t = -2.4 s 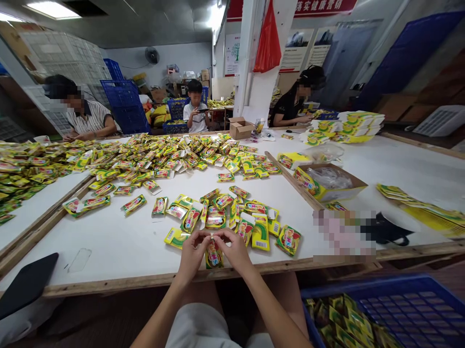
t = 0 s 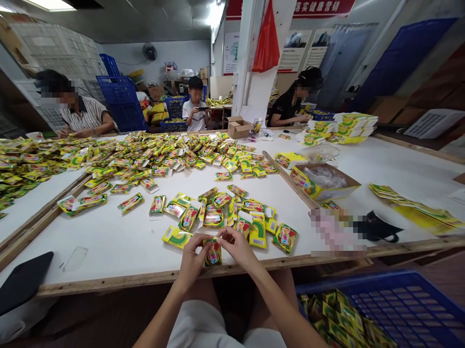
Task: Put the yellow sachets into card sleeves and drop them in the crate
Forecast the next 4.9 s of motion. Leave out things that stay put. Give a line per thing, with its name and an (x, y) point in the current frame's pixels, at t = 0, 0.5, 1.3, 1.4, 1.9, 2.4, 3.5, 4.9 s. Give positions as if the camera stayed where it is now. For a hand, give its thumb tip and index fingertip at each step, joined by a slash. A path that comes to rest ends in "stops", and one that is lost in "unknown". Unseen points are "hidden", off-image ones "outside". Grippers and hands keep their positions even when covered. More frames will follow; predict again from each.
yellow-green sachet card sleeve: (213, 252) (213, 252) (214, 254) (214, 252) (218, 239) (277, 258) hidden hidden
yellow-green sachet card sleeve: (177, 237) (177, 237) (177, 237) (177, 237) (177, 237) (177, 237) (208, 250) (318, 296)
left hand: (212, 242)/(214, 238) (211, 241)/(213, 236) (213, 243)/(214, 240) (213, 243)/(214, 239) (218, 243)/(210, 226) (205, 249)/(203, 229) (206, 241)/(205, 237) (203, 221)/(204, 211)
right hand: (218, 238)/(218, 238) (219, 234)/(217, 238) (221, 242)/(219, 241) (220, 245)/(219, 240) (223, 238)/(223, 228) (283, 256)/(280, 244) (214, 236)/(210, 236) (311, 263)/(308, 260)

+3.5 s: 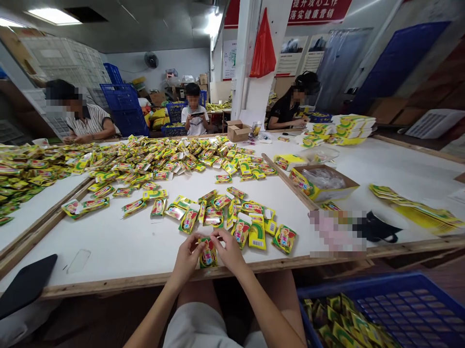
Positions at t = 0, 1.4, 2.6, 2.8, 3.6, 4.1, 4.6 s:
yellow-green sachet card sleeve: (207, 251) (313, 294) hidden hidden hidden hidden hidden
yellow-green sachet card sleeve: (202, 213) (202, 213) (208, 253) (207, 252) (208, 255) hidden hidden
yellow-green sachet card sleeve: (213, 218) (213, 218) (213, 218) (213, 218) (213, 218) (214, 227) (211, 242)
left hand: (206, 243)/(205, 239) (203, 224)/(203, 213) (205, 244)/(206, 238) (205, 242)/(203, 231) (205, 243)/(207, 241) (211, 241)/(209, 220) (199, 241)/(198, 227)
right hand: (213, 238)/(210, 238) (307, 262)/(305, 260) (212, 238)/(210, 239) (213, 237)/(210, 229) (211, 242)/(207, 240) (291, 257)/(288, 256) (211, 240)/(213, 228)

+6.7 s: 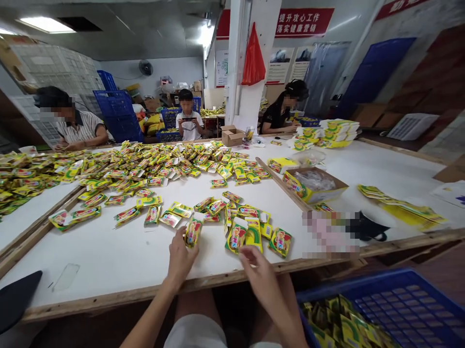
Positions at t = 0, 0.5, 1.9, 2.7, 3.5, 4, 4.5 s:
yellow-green sachet card sleeve: (193, 233) (203, 259) (200, 261) (209, 260) hidden hidden hidden
yellow-green sachet card sleeve: (236, 238) (236, 238) (236, 238) (236, 238) (210, 255) (205, 259) (203, 261)
left hand: (195, 243)/(187, 227) (201, 249)/(202, 244) (197, 247)/(198, 245) (202, 257)/(197, 236) (209, 255)/(204, 239) (202, 251)/(202, 244) (201, 246)/(202, 244)
right hand: (242, 253)/(241, 249) (209, 247)/(205, 242) (203, 247)/(201, 245) (216, 248)/(213, 248) (217, 247)/(216, 245) (209, 241)/(206, 241) (206, 243)/(203, 243)

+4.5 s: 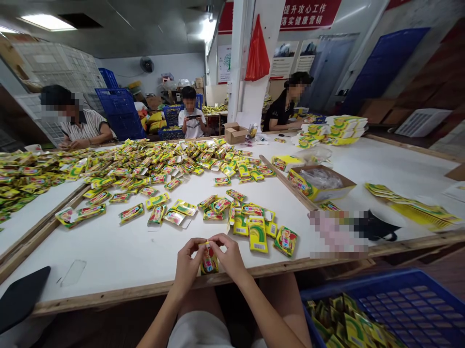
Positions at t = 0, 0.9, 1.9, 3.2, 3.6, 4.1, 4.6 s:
yellow-green sachet card sleeve: (232, 216) (232, 216) (209, 256) (214, 257) hidden hidden hidden
yellow-green sachet card sleeve: (258, 236) (258, 236) (258, 236) (258, 236) (258, 236) (214, 240) (220, 256)
left hand: (206, 244)/(207, 242) (208, 252)/(208, 248) (207, 251)/(205, 239) (204, 248)/(203, 238) (206, 248)/(206, 245) (218, 243)/(210, 231) (219, 248)/(214, 239)
right hand: (211, 241)/(208, 241) (296, 252)/(288, 248) (212, 245)/(211, 241) (221, 244)/(217, 244) (285, 244)/(286, 244) (220, 255)/(218, 244) (226, 245)/(225, 235)

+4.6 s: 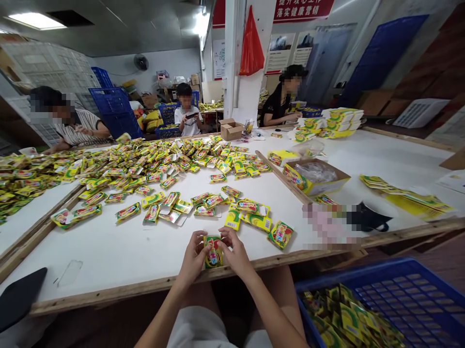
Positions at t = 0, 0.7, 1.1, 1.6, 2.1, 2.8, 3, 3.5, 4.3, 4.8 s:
yellow-green sachet card sleeve: (213, 252) (212, 254) (212, 252) (230, 251) hidden hidden hidden hidden hidden hidden
yellow-green sachet card sleeve: (232, 219) (232, 219) (232, 219) (232, 219) (233, 218) (208, 249) (209, 251) (207, 252) (207, 252) (218, 251)
left hand: (212, 244)/(208, 236) (208, 239)/(209, 238) (208, 234)/(208, 235) (205, 245)/(202, 232) (208, 246)/(208, 243) (205, 243)/(198, 230) (206, 243)/(201, 231) (202, 242)/(202, 238) (202, 234)/(202, 233) (201, 234)/(204, 229)
right hand: (220, 241)/(218, 231) (214, 237)/(211, 237) (212, 231)/(211, 233) (236, 240)/(232, 239) (227, 230)/(229, 221) (213, 242)/(217, 231) (214, 239)/(212, 236) (209, 234)/(208, 236) (207, 230)/(208, 235) (225, 238)/(223, 239)

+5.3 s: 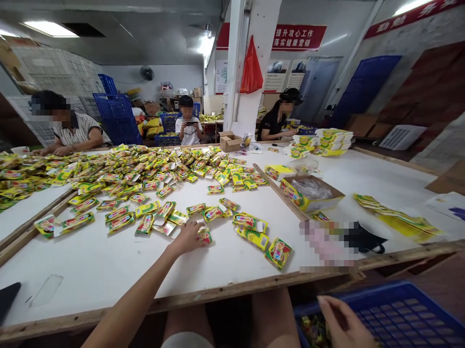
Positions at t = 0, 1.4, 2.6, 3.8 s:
yellow-green sachet card sleeve: (203, 233) (209, 269) (207, 270) hidden
left hand: (206, 243)/(206, 229) (205, 255)/(208, 253) (204, 255)/(204, 252) (208, 263)/(209, 254)
right hand: (310, 295)/(310, 297) (216, 251)/(213, 250) (209, 250)/(209, 252) (312, 266)/(308, 255)

